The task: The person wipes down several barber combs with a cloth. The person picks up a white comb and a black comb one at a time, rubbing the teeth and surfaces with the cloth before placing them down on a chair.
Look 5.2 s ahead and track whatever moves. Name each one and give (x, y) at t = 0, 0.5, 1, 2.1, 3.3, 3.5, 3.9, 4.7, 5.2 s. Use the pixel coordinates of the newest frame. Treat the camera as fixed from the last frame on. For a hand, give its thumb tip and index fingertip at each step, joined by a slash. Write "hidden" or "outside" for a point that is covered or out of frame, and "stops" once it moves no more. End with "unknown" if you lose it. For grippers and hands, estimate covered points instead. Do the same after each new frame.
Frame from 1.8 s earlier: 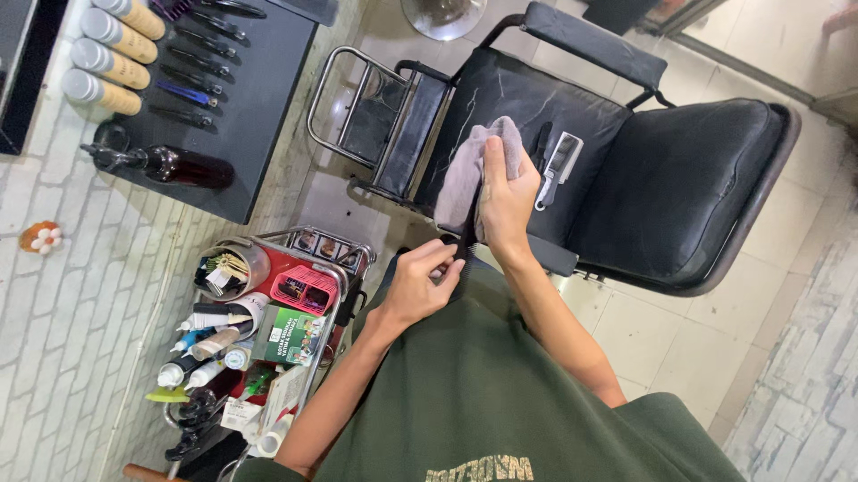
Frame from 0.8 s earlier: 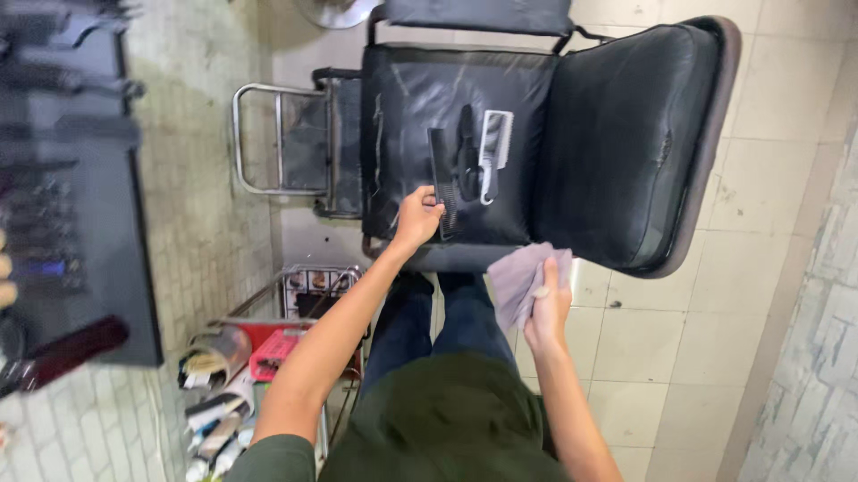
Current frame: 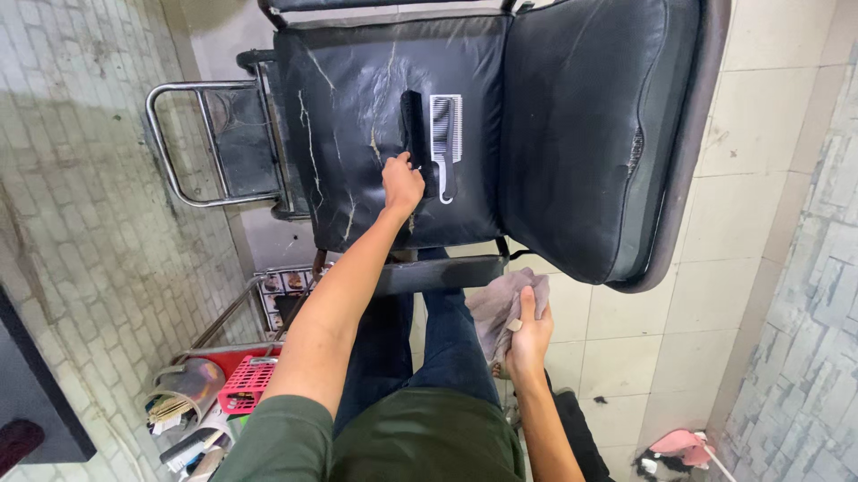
grey cloth: (501, 308) (452, 328) (333, 414) outside outside outside outside outside outside
black comb: (414, 141) (414, 172) stops
left hand: (413, 171)/(406, 152) (344, 237)/(342, 231) (249, 395)/(252, 384) outside outside outside outside outside outside
right hand: (529, 289)/(524, 277) (481, 310)/(471, 292) (336, 395)/(330, 374) (240, 480)/(248, 461) outside outside outside outside outside

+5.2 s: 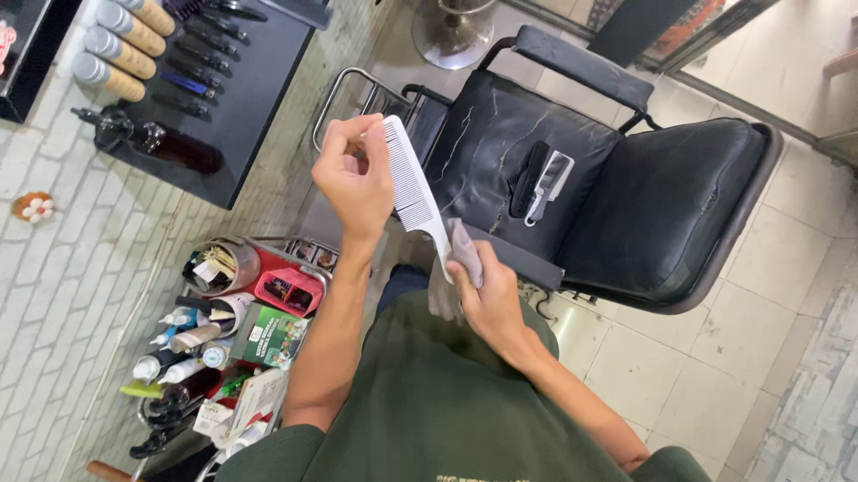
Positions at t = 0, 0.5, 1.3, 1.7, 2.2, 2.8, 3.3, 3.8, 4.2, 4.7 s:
grey cloth: (456, 265) (504, 184) (493, 216) (538, 161) (579, 159) (605, 175) (548, 185) (553, 193) (545, 190) (538, 192)
white comb: (416, 194) (492, 253) (482, 232) (509, 231) (528, 222) (499, 185) (522, 182) (505, 188) (521, 179) (502, 191)
left hand: (387, 129)/(387, 124) (479, 197)/(480, 189) (474, 173)/(479, 167) (500, 219)/(493, 187) (495, 279)/(494, 295) (455, 234)/(459, 258) (501, 250)/(500, 261) (491, 247)/(494, 265) (498, 256)/(499, 263) (486, 250)/(489, 267)
right hand: (450, 259)/(460, 249) (493, 191)/(496, 189) (480, 215)/(480, 210) (542, 161)/(536, 164) (625, 140)/(602, 128) (677, 172)/(656, 142) (526, 203)/(555, 171) (575, 184)/(543, 167) (509, 206)/(546, 185) (568, 199)/(542, 168)

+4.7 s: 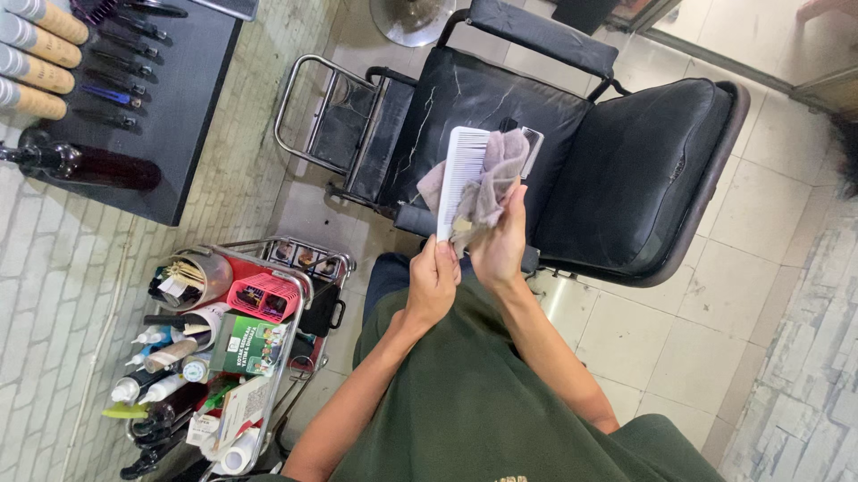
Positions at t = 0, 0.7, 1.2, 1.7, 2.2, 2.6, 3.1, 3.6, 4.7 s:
grey cloth: (491, 181) (498, 184) (501, 188) (493, 185) (496, 187) (499, 185) (504, 167) (518, 153) (498, 148)
white comb: (459, 181) (471, 187) (477, 188) (474, 178) (470, 189) (473, 190) (466, 228) (458, 205) (423, 186)
left hand: (447, 244)/(453, 261) (458, 253)/(463, 264) (461, 256)/(465, 264) (461, 253)/(466, 261) (455, 255)/(461, 269) (461, 252)/(466, 266) (443, 258)/(447, 262) (423, 237)/(430, 230) (385, 216)/(394, 209)
right hand: (521, 186)/(493, 154) (485, 191)/(492, 177) (489, 190)/(495, 182) (474, 198)/(494, 180) (483, 194)/(494, 181) (482, 184)/(490, 178) (483, 188)/(513, 164) (520, 159)/(520, 149) (516, 161)/(527, 132)

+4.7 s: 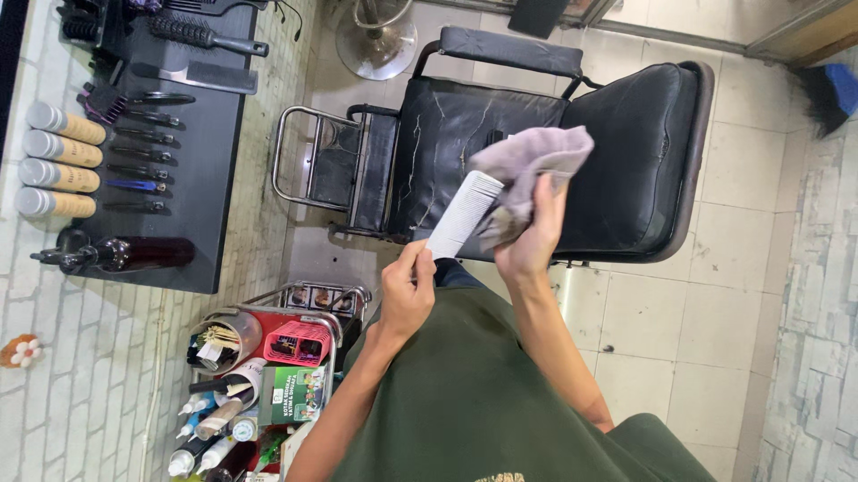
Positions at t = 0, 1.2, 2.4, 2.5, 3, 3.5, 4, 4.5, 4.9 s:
grey cloth: (528, 169) (470, 172) (444, 240) (454, 237) (460, 236) (543, 193) (600, 144) (598, 219) (584, 221)
white comb: (461, 217) (449, 228) (439, 185) (452, 191) (461, 195) (506, 184) (552, 188) (495, 159) (513, 148)
left hand: (432, 253)/(438, 244) (423, 252)/(427, 244) (429, 244)/(416, 211) (432, 252)/(427, 231) (438, 253)/(442, 241) (482, 239)/(494, 221) (516, 235)/(528, 224) (498, 187)/(495, 181) (513, 172)/(509, 166)
right hand: (551, 178)/(551, 148) (498, 192)/(476, 158) (459, 256)/(437, 242) (453, 249)/(435, 235) (466, 254)/(448, 240) (557, 215)/(552, 187) (612, 171)/(604, 135) (601, 211)/(596, 204) (590, 232)/(587, 209)

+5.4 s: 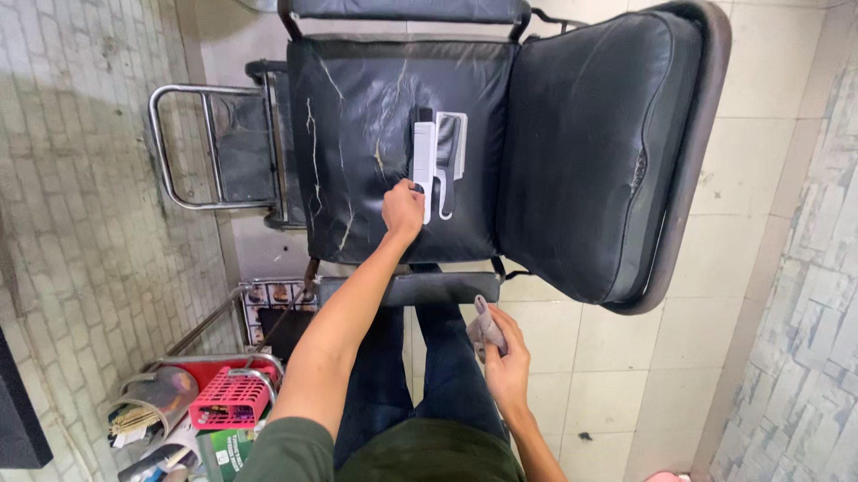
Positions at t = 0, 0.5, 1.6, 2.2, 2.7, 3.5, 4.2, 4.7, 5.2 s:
grey cloth: (484, 329) (443, 359) (296, 438) (300, 417) (296, 417) outside outside outside outside
white comb: (424, 166) (413, 190) stops
left hand: (420, 195)/(412, 186) (344, 258)/(339, 248) outside outside outside outside outside outside outside
right hand: (489, 334)/(487, 309) (449, 363)/(441, 338) (316, 438)/(289, 436) (309, 425)/(295, 409) (303, 426)/(289, 409) outside outside outside outside

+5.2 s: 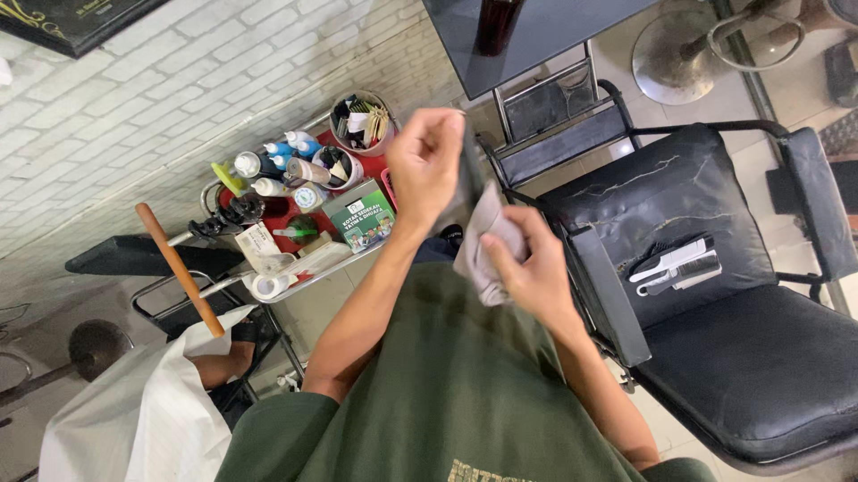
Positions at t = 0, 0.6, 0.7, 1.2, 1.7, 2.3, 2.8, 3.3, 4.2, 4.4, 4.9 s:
grey cloth: (485, 249) (473, 256) (477, 250) (514, 189) (604, 163) (728, 199) (549, 221) (619, 218) (603, 216) (611, 216) (612, 205)
black comb: (472, 171) (452, 150) (459, 152) (508, 267) (511, 209) (518, 209) (515, 212) (564, 240) (567, 267) (568, 289) (574, 262)
left hand: (457, 118)/(460, 121) (430, 82)/(434, 86) (438, 92)/(442, 92) (500, 162)/(511, 147) (494, 233)/(491, 242) (473, 219)/(468, 214) (521, 222)/(514, 214) (555, 207)/(546, 212) (578, 228)/(563, 242) (578, 245)/(586, 227) (574, 249)/(588, 219)
right hand: (487, 240)/(501, 214) (471, 254)/(488, 223) (477, 245)/(493, 215) (517, 177)/(526, 158) (614, 163)/(643, 149) (733, 214)/(779, 209) (541, 221)/(559, 217) (645, 228)/(635, 228) (597, 223)/(608, 223) (608, 217)/(613, 222) (619, 205)/(617, 207)

